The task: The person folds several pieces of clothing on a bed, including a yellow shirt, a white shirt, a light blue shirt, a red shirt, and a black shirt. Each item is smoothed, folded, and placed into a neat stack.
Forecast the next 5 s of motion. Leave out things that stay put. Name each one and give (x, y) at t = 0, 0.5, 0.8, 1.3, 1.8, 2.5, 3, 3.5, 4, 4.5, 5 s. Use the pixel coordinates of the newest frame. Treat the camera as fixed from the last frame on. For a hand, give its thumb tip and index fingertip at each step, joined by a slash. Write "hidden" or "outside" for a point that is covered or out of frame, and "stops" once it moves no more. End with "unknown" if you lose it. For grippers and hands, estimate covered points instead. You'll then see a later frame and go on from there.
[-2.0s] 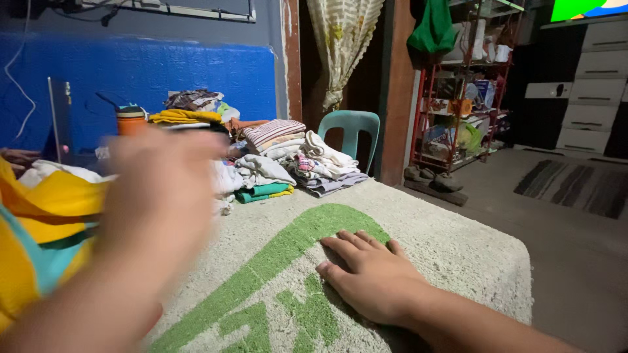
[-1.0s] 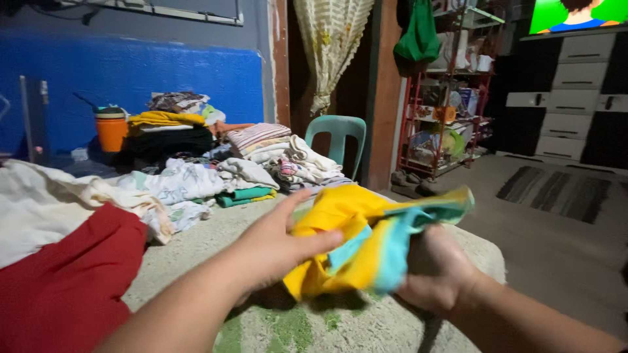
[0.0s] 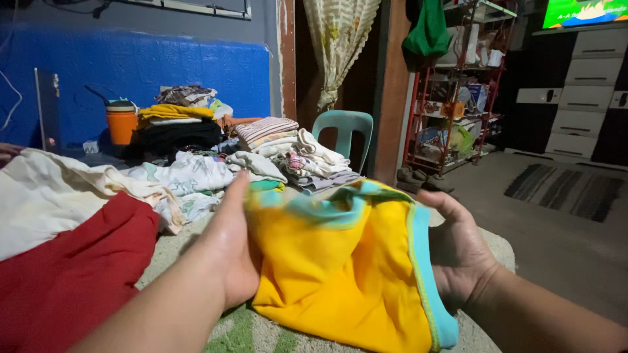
yellow shirt with turquoise trim: (343, 265) (323, 272) (321, 261) (311, 252) (289, 253) (322, 267) (308, 238) (315, 187) (309, 196) (303, 97) (320, 255)
left hand: (242, 190)/(291, 210) (246, 211)/(262, 221) (232, 216)/(183, 186) (258, 213)/(261, 184) (258, 171)/(281, 191) (260, 199)/(288, 211) (214, 169)/(235, 186) (181, 90)/(213, 111) (178, 107)/(202, 129) (165, 74)/(164, 62) (219, 220)/(228, 206)
right hand: (422, 199)/(377, 216) (413, 197)/(379, 219) (381, 213)/(362, 224) (351, 236)/(366, 216) (303, 271)/(303, 211) (419, 171)/(389, 194) (427, 178)/(414, 192) (494, 96)/(460, 117) (459, 103)/(445, 115) (460, 78)/(448, 88) (416, 198)/(420, 190)

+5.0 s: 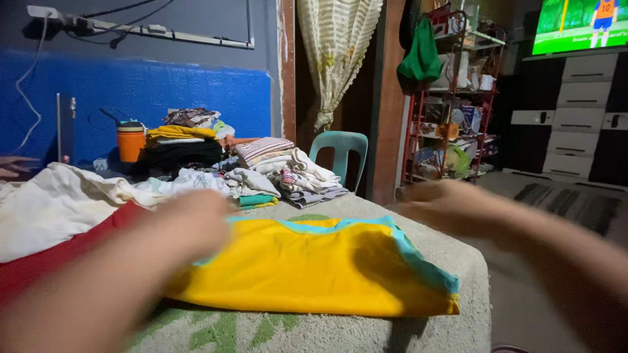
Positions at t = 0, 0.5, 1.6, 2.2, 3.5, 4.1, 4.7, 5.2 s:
yellow shirt with turquoise trim: (314, 267) (305, 263) (345, 276) (346, 271) (341, 250) (305, 191) (148, 160) (162, 184)
stained white tank top: (61, 203) (61, 203) (61, 203) (61, 203) (61, 203) (61, 203) (61, 203) (131, 201)
left hand: (217, 232)/(226, 219) (271, 256)/(265, 233) (391, 243)/(386, 248) (322, 249)/(334, 239) (317, 247)/(289, 251) (279, 175)/(297, 185) (214, 170)/(187, 147) (144, 224)/(152, 204)
right hand: (403, 211)/(408, 203) (340, 255)/(342, 233) (369, 215)/(345, 235) (372, 257)/(356, 259) (365, 263)/(397, 272) (332, 195)/(326, 200) (315, 207)/(300, 217) (327, 209)/(305, 217)

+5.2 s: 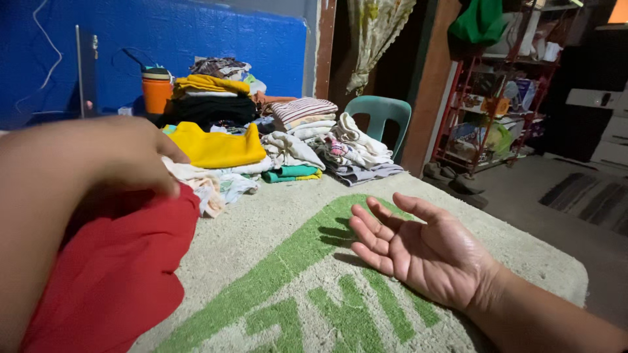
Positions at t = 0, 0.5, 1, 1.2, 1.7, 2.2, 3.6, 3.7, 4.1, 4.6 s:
stained white tank top: (191, 181) (410, 165) (468, 267) (480, 270) (479, 276) (469, 293) (412, 269) (421, 258) (443, 222) (450, 173)
left hand: (178, 190)/(186, 167) (406, 140)/(397, 140) (375, 233)/(346, 229) (384, 195)/(390, 238) (381, 199)/(397, 212) (453, 225)/(447, 235) (305, 234)/(283, 232) (302, 181)/(300, 195) (297, 170)/(312, 180) (275, 102)/(284, 117)
right hand: (397, 196)/(366, 201) (417, 196)/(366, 210) (437, 215)/(388, 224) (438, 218)/(390, 223) (473, 243)/(467, 226) (480, 209)/(443, 188) (446, 253)/(464, 262) (471, 216)/(466, 238) (507, 207)/(474, 215) (557, 124)/(517, 142)

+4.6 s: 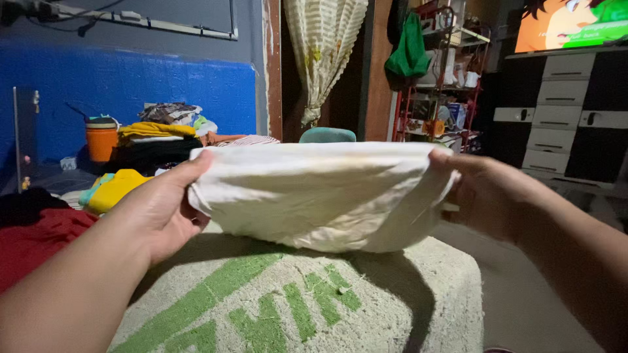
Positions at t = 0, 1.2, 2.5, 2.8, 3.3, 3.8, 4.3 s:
stained white tank top: (319, 194) (318, 266) (320, 268) (318, 284) (307, 278) (311, 281) (302, 282)
left hand: (208, 146)/(220, 156) (211, 255)/(207, 281) (312, 281)/(304, 247) (295, 306)/(278, 267) (267, 282)/(259, 276) (248, 303)/(262, 300) (201, 329)/(206, 341)
right hand: (430, 146)/(417, 160) (402, 277)/(415, 303) (311, 283)/(312, 249) (341, 252)/(334, 230) (307, 265)/(311, 242) (284, 297)/(301, 255) (280, 320)/(297, 259)

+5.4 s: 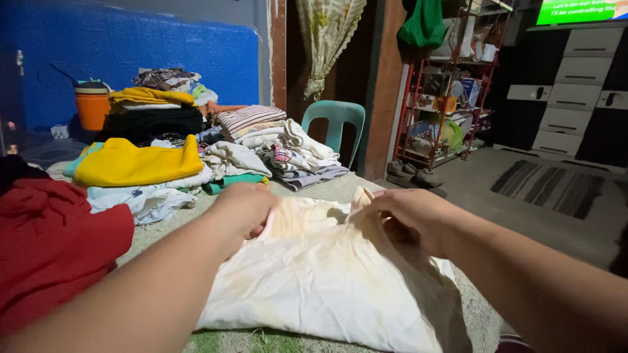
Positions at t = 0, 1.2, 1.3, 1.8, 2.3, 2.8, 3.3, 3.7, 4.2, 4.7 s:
stained white tank top: (324, 275) (337, 273) (336, 274) (322, 273) (317, 270) (312, 271) (305, 262) (306, 262) (330, 253) (369, 231)
left hand: (272, 200)/(272, 198) (348, 188)/(345, 176) (319, 175)/(327, 174) (293, 217)/(285, 228) (281, 203)/(256, 210) (238, 240)/(213, 239) (294, 294)/(288, 249) (219, 299)/(211, 255) (229, 225)/(238, 222) (447, 288)/(416, 225)
right hand: (365, 206)/(362, 211) (379, 183)/(366, 201) (379, 182)/(381, 190) (360, 218)/(371, 233) (347, 208)/(364, 189) (352, 274)/(347, 241) (316, 295)/(311, 252) (368, 284)/(372, 255) (415, 278)/(424, 288) (456, 243)/(409, 312)

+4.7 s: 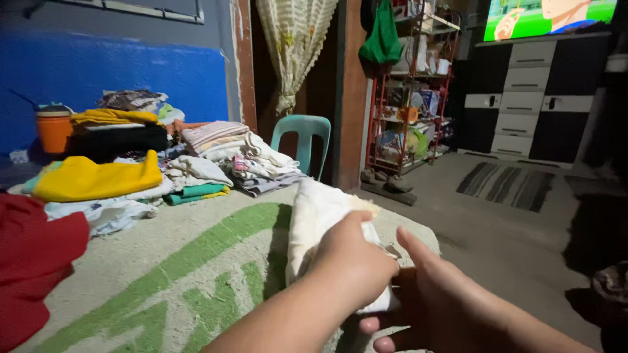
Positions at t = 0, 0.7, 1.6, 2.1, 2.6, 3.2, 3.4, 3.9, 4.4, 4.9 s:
stained white tank top: (324, 230) (325, 259) (341, 264) (334, 266) (339, 268) (329, 273) (325, 274) (322, 278) (317, 272) (323, 271)
left hand: (389, 272)/(365, 221) (258, 288)/(280, 275) (345, 287)/(346, 256) (329, 247)/(330, 227) (330, 237)/(330, 216) (306, 235)/(286, 177) (299, 236)/(269, 174) (312, 213)/(292, 213) (286, 204)/(279, 184) (249, 288)/(279, 266)
right hand: (390, 231)/(356, 296) (369, 295)/(370, 327) (320, 230)/(307, 218) (350, 219)/(354, 210) (352, 235)/(362, 231) (336, 197)/(329, 169) (294, 210)/(285, 215) (318, 215)/(324, 190) (291, 263)/(302, 231) (362, 251)/(335, 253)

